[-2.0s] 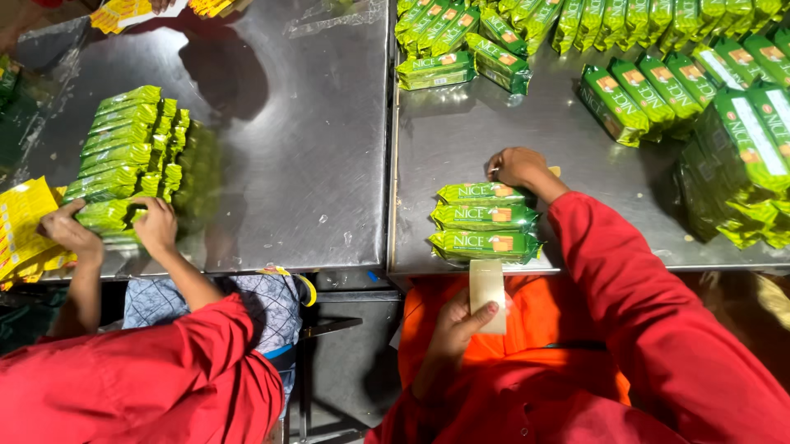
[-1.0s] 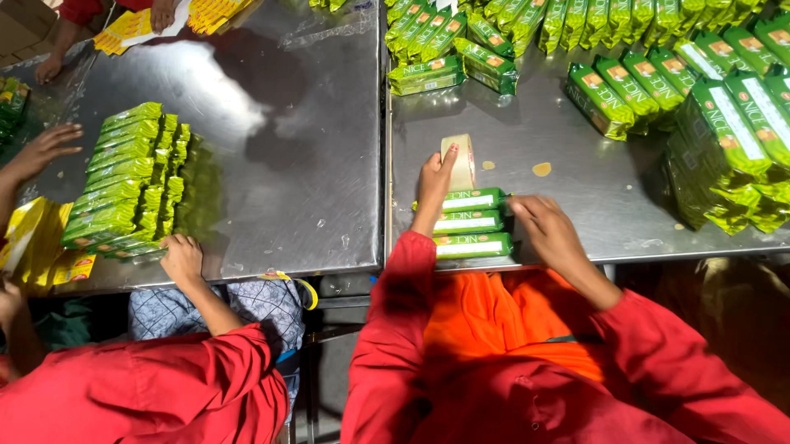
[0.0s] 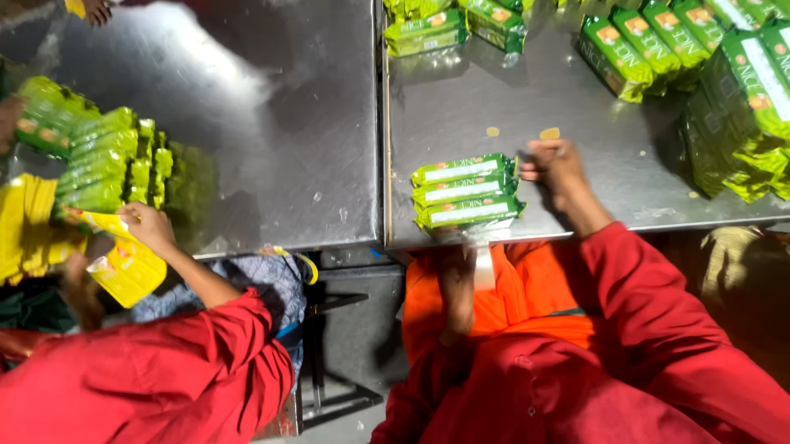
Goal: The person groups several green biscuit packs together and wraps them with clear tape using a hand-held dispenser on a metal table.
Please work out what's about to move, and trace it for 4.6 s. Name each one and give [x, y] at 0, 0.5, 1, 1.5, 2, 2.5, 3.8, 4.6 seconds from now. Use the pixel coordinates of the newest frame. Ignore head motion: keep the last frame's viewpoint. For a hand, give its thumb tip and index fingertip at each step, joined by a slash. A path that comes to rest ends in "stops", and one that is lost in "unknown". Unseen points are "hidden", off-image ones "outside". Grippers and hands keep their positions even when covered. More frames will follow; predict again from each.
bundle of three green biscuit packs: [465, 192] [472, 194] [475, 177] [282, 164] [220, 189] stops
bundle of three green biscuit packs: hidden hidden hidden hidden hidden [421, 6] [449, 173] [462, 188]
left hand: [462, 261]/[463, 256] [448, 229]/[444, 213] [450, 207]/[443, 193] [342, 171]/[303, 157] [392, 181]/[384, 168] [395, 178]/[392, 171] [462, 212]/[415, 169] [445, 225]/[431, 192]
right hand: [532, 147]/[529, 147] [474, 253]/[474, 244] [552, 193]/[547, 195] [488, 66]/[491, 57] [491, 58]/[487, 34] [415, 8]/outside [477, 127]/[477, 116] [471, 178]/[477, 150]

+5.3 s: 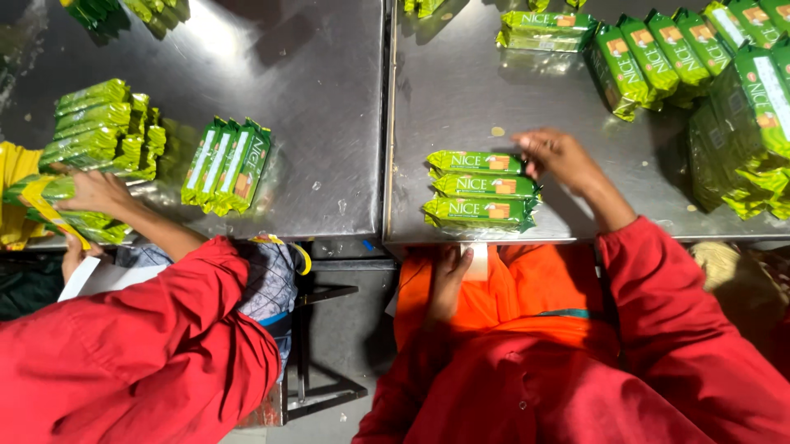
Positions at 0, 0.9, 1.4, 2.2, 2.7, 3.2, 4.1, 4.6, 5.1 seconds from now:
roll of clear tape: [474, 260] [494, 287] [482, 271] [448, 108] [463, 116] [474, 277] [458, 270] [458, 270] hidden
bundle of three green biscuit packs: [481, 190] [481, 190] [479, 194] [463, 182] [462, 186] [459, 191] [467, 188] [319, 151] [277, 116]
left hand: [470, 256]/[466, 241] [484, 280]/[480, 259] [490, 284]/[492, 269] [446, 81]/[457, 87] [467, 101]/[470, 110] [464, 266]/[474, 273] [435, 225]/[437, 208] [326, 200]/[311, 186] [609, 126]/[615, 122]
right hand: [526, 141]/[516, 140] [488, 247]/[486, 247] [479, 156]/[487, 144] [515, 225]/[497, 236] [488, 166]/[491, 148] [493, 166]/[494, 150] [493, 245]/[493, 237] [549, 200]/[539, 189] outside

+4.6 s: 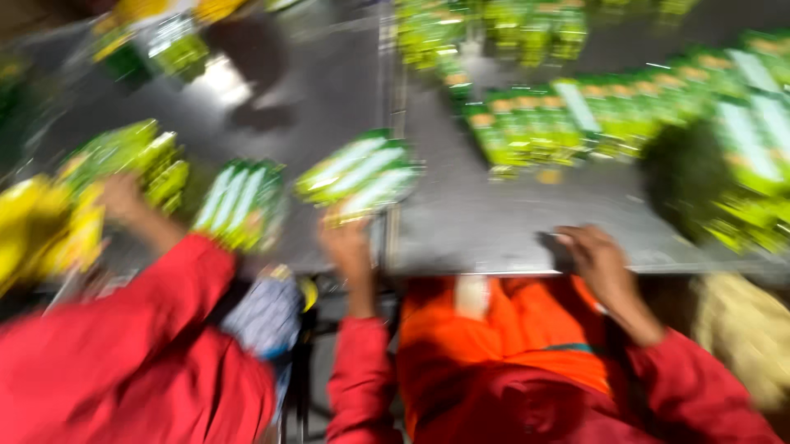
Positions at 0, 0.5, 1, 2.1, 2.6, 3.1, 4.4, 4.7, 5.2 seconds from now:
roll of clear tape: [472, 296] hidden hidden hidden [488, 303] [504, 331] [488, 326] [492, 325] [499, 335]
bundle of three green biscuit packs: [358, 175] [294, 98] stops
tall stack of green biscuit bundles: [734, 170] [734, 170] [746, 194] [277, 84] [273, 76] [266, 61] stops
bundle of three green biscuit packs: hidden hidden hidden hidden [546, 142] [541, 130] [496, 245] stops
left hand: [360, 219]/[347, 205] [629, 177]/[636, 175] [679, 176]/[701, 175] [384, 221]/[373, 206] [486, 299]/[478, 276] [495, 321]/[502, 307] [491, 324]/[497, 306] [496, 320]/[502, 302] [501, 332]/[503, 319]
right hand: [569, 241]/[559, 229] outside outside/[785, 208] [349, 124]/[349, 115] [567, 179]/[553, 174] [534, 140]/[568, 137] [499, 240]/[486, 210] [511, 285]/[495, 264] [500, 261]/[495, 259]

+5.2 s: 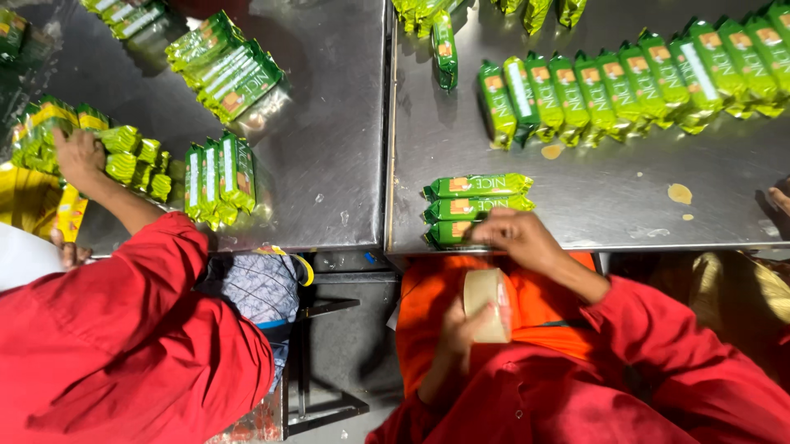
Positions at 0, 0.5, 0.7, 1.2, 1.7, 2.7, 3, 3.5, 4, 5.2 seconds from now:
roll of clear tape: [488, 306] [483, 292] [481, 283] [436, 122] [450, 136] [470, 174] [479, 289] [470, 273] stops
bundle of three green biscuit packs: [476, 208] [479, 220] [478, 216] [459, 190] [454, 201] [459, 209] [460, 209] [467, 200] [460, 192] [268, 106]
bundle of three green biscuit packs: hidden hidden hidden hidden hidden [483, 104] [483, 104] [483, 104] [483, 104] [456, 115]
left hand: [489, 303]/[489, 289] [491, 305]/[495, 289] [488, 293]/[491, 279] [430, 95]/[441, 101] [454, 130]/[449, 138] [469, 169]/[477, 173] [475, 277]/[480, 275] [450, 263]/[439, 250] [445, 236]/[438, 211] [487, 119]/[463, 97]
right hand: [480, 232]/[476, 231] [474, 179]/[470, 170] [475, 182]/[470, 180] [514, 231]/[495, 233] [472, 182]/[471, 163] [485, 193]/[485, 175] [487, 188]/[486, 169] [532, 208]/[526, 201] [511, 241]/[507, 236] [538, 167]/[530, 161]

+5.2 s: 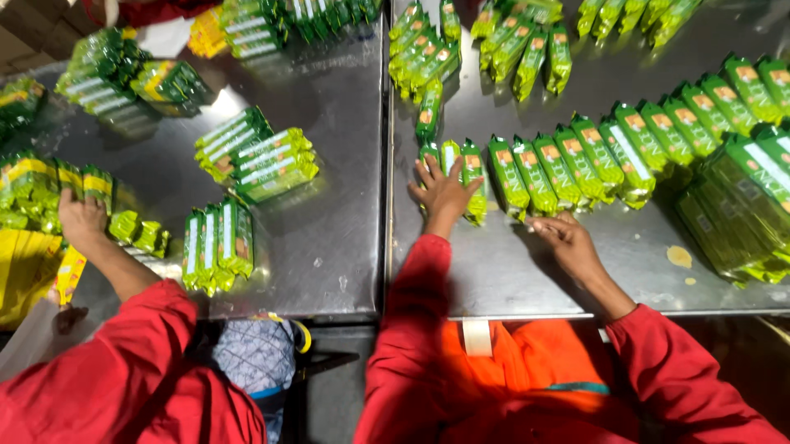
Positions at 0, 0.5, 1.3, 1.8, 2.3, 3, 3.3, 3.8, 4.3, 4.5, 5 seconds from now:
roll of clear tape: [476, 337] [476, 337] [476, 337] [476, 337] [476, 337] [476, 337] [476, 337] [473, 348] [492, 377] [486, 376] [477, 372]
bundle of three green biscuit packs: [452, 180] [441, 210] [444, 228] [445, 242] [449, 238] [457, 250] [455, 252] stops
left hand: [482, 180]/[458, 158] [405, 216]/[398, 192] [412, 236]/[402, 206] [417, 242]/[409, 221] [441, 242]/[420, 222] [469, 278]/[472, 208] [440, 316]/[436, 318] [470, 335]/[467, 314] [488, 383]/[489, 337] [486, 385]/[489, 340] [478, 368]/[467, 341]
right hand: [533, 228]/[526, 221] [445, 256]/[437, 247] [464, 175]/[459, 165] [463, 266]/[448, 247] [460, 268]/[458, 251] [550, 239]/[542, 238] [486, 234]/[476, 204] [475, 246]/[464, 212] [493, 308]/[485, 299] [494, 303]/[490, 302] [476, 311]/[474, 306]

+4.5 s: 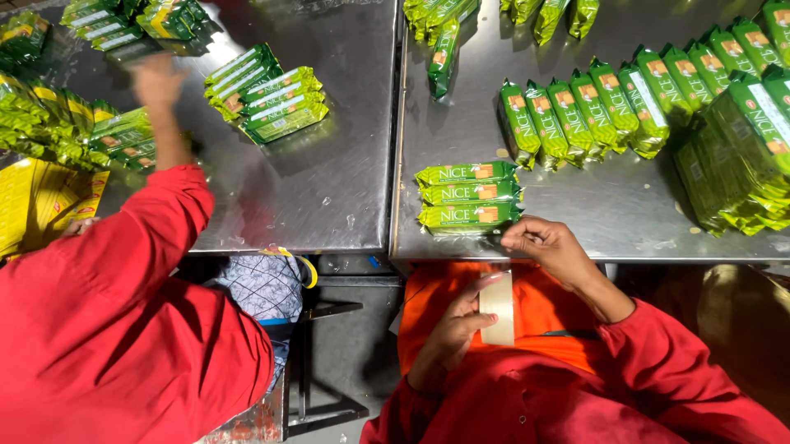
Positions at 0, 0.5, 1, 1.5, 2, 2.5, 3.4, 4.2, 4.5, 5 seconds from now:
roll of clear tape: [496, 308] [487, 306] [479, 271] [445, 174] [473, 142] [474, 231] [483, 277] stops
bundle of three green biscuit packs: [469, 196] [469, 196] [468, 198] [501, 213] [475, 204] [462, 192] [485, 200] [364, 119] [317, 112] [317, 112]
bundle of three green biscuit packs: [543, 122] [543, 122] [543, 122] [543, 122] [543, 122] [543, 122] [543, 122] [543, 122] [552, 106] [523, 167]
left hand: [495, 320]/[500, 279] [488, 304]/[478, 281] [484, 281]/[490, 265] [425, 153]/[451, 149] [476, 134]/[474, 139] [471, 227]/[478, 217] [461, 231]/[462, 210] [378, 153]/[359, 134] [571, 101]/[524, 75] [504, 201]/[534, 135]
right hand: [508, 243]/[504, 243] [489, 250]/[488, 245] [470, 161]/[473, 146] [518, 196]/[504, 200] [510, 198]/[510, 189] [495, 187]/[493, 163] [496, 258]/[498, 247] [584, 200]/[583, 203] [603, 187]/[599, 205] [607, 185]/[594, 183]

